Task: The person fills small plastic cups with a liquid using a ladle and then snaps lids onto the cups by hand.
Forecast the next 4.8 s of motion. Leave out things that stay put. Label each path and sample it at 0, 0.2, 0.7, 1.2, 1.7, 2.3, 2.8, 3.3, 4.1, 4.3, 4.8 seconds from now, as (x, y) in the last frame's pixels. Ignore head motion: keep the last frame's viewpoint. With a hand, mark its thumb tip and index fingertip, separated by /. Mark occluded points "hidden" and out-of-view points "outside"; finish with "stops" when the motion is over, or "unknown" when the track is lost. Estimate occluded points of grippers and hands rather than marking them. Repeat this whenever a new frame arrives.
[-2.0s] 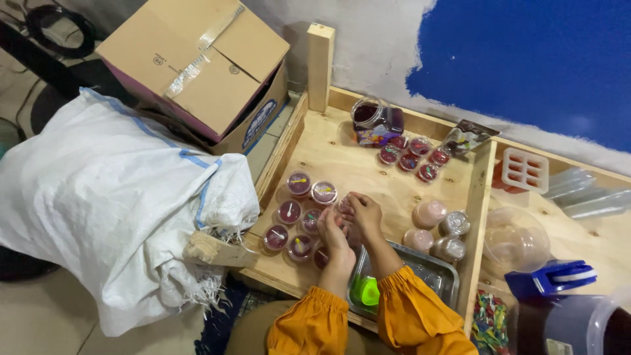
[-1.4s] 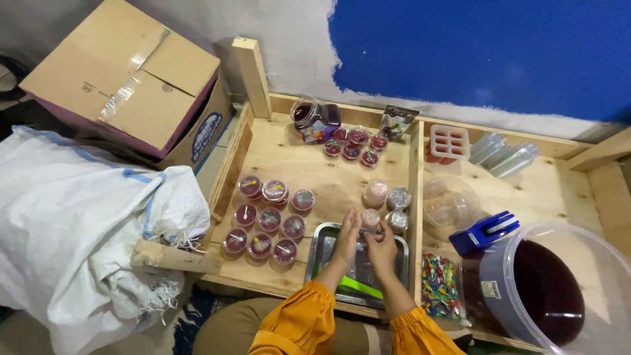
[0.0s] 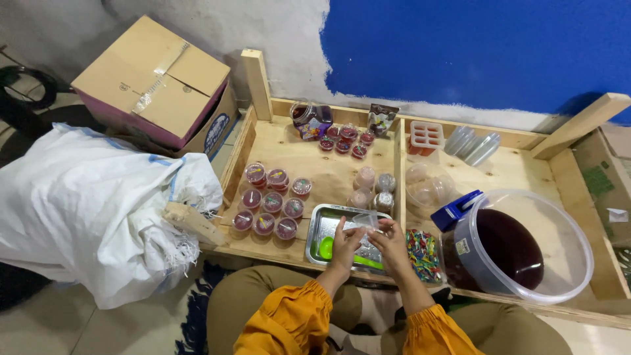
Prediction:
green plastic ladle: (345, 254) (345, 254) (348, 255) (356, 252) (448, 191) (525, 218) (503, 241) (508, 258) (519, 240) (509, 251) (517, 229)
small clear plastic cup: (366, 223) (358, 232) (355, 236) (356, 235) (359, 236) (369, 238) (372, 240) stops
left hand: (364, 228)/(344, 219) (367, 234)/(357, 227) (371, 244)/(353, 230) (369, 245)/(352, 227) (372, 248)/(356, 223) (376, 251)/(365, 229) (381, 255)/(368, 228) stops
right hand: (368, 231)/(381, 220) (364, 241)/(371, 224) (361, 263)/(361, 253) (372, 256)/(367, 241) (477, 199)/(487, 197) (559, 223)/(555, 222) (497, 245)/(502, 240) (512, 233)/(512, 252) (512, 240)/(513, 236) (509, 241)/(511, 241) (551, 229)/(544, 228)

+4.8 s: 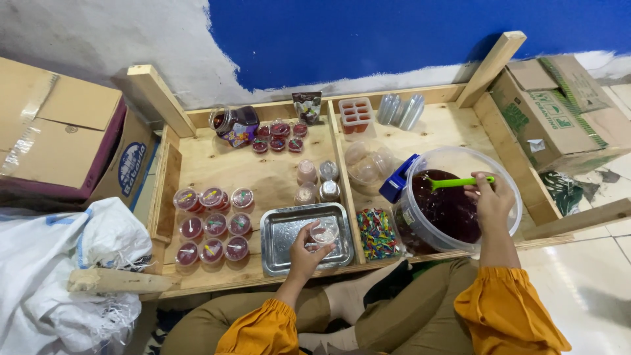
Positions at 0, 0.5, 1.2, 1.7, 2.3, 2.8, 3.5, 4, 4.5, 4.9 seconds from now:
green plastic ladle: (454, 182) (454, 196) (453, 181) (455, 210) (453, 183) (448, 210) (460, 192) (446, 196) (460, 192) (450, 209)
right hand: (482, 175)/(475, 175) (446, 192)/(447, 194) (469, 174)/(466, 174) (450, 190)/(456, 197) (459, 175)/(460, 173) (448, 188)/(450, 201) (453, 188)/(457, 188) (473, 175)/(464, 181) (452, 189)/(454, 189) (454, 185)/(452, 196)

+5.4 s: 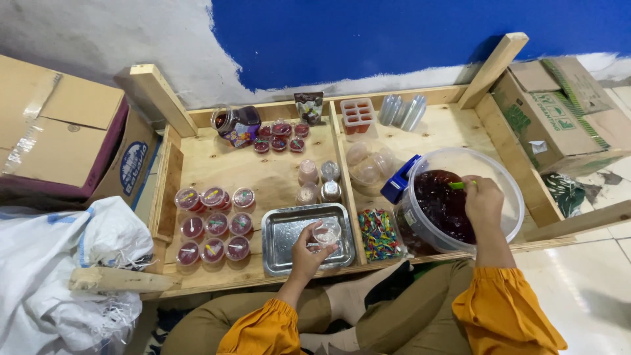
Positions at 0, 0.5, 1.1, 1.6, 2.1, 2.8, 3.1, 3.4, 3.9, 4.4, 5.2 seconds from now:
green plastic ladle: (457, 185) (446, 210) (456, 196) (440, 205) (458, 192) (441, 188) (458, 193) (450, 202) (451, 199) (467, 197) (458, 183)
right hand: (466, 177)/(466, 178) (448, 188)/(448, 199) (449, 192)/(449, 191) (447, 186)/(443, 193) (449, 191)/(451, 186) (456, 180)/(456, 181) (450, 191)/(452, 188) (443, 197)/(451, 203) (478, 175)/(465, 185) (524, 178)/(502, 186) (538, 174)/(506, 182)

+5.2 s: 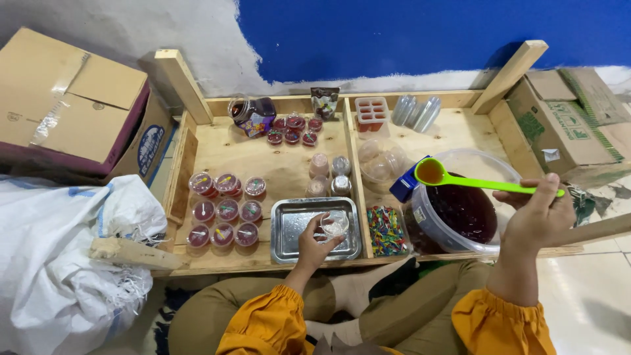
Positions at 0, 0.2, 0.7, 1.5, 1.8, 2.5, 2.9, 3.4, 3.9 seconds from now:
green plastic ladle: (473, 182) (432, 186) (363, 203) (350, 203) (352, 203) (501, 180) (472, 190) (484, 199) (500, 194)
right hand: (556, 177)/(522, 185) (506, 176)/(479, 184) (415, 185)/(397, 196) (399, 196)/(384, 201) (400, 197)/(385, 202) (573, 187)/(548, 187) (513, 177)/(500, 184) (542, 188)/(516, 193) (582, 192)/(552, 196)

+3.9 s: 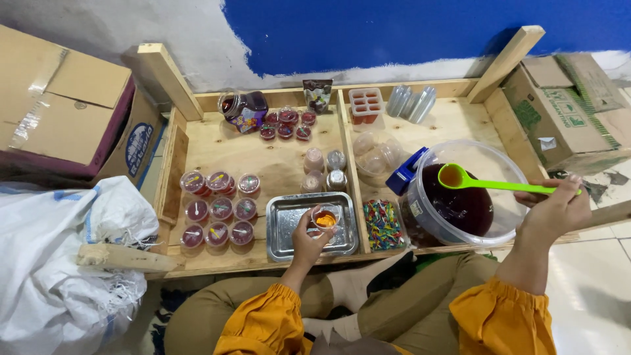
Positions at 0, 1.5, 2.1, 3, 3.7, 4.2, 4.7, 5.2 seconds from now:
green plastic ladle: (495, 184) (346, 200) (354, 194) (472, 178) (470, 189) (490, 181) (432, 188) (357, 208)
right hand: (577, 180)/(547, 185) (401, 187)/(384, 196) (424, 178)/(402, 181) (523, 169)/(508, 172) (530, 177)/(503, 182) (573, 182)/(545, 184) (517, 175)/(483, 181) (411, 189)/(394, 201)

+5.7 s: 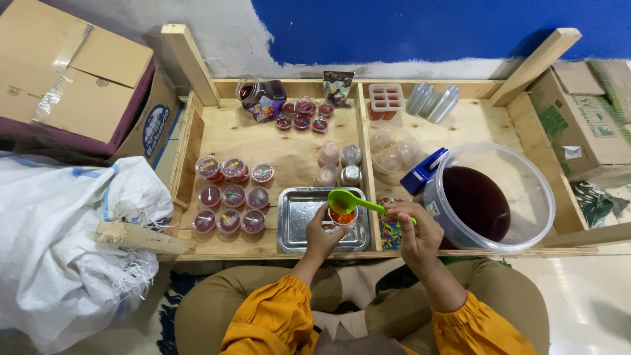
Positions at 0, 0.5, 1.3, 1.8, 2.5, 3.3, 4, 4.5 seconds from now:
green plastic ladle: (363, 204) (361, 201) (373, 196) (336, 232) stops
small clear plastic cup: (342, 214) (339, 213) (328, 203) (325, 204) (329, 210) (332, 203) stops
left hand: (353, 227)/(332, 202) (351, 225)/(331, 202) (340, 214)/(318, 195) (338, 216)/(317, 196) (333, 220)/(325, 199) (320, 214)/(315, 193) (393, 161)/(395, 156) (394, 158)/(395, 149)
right hand: (402, 210)/(387, 214) (403, 219)/(386, 219) (412, 183)/(396, 190) (348, 223)/(347, 219) (339, 203)/(337, 200) (343, 195)/(344, 191) (395, 163)/(400, 160) (392, 163)/(401, 156)

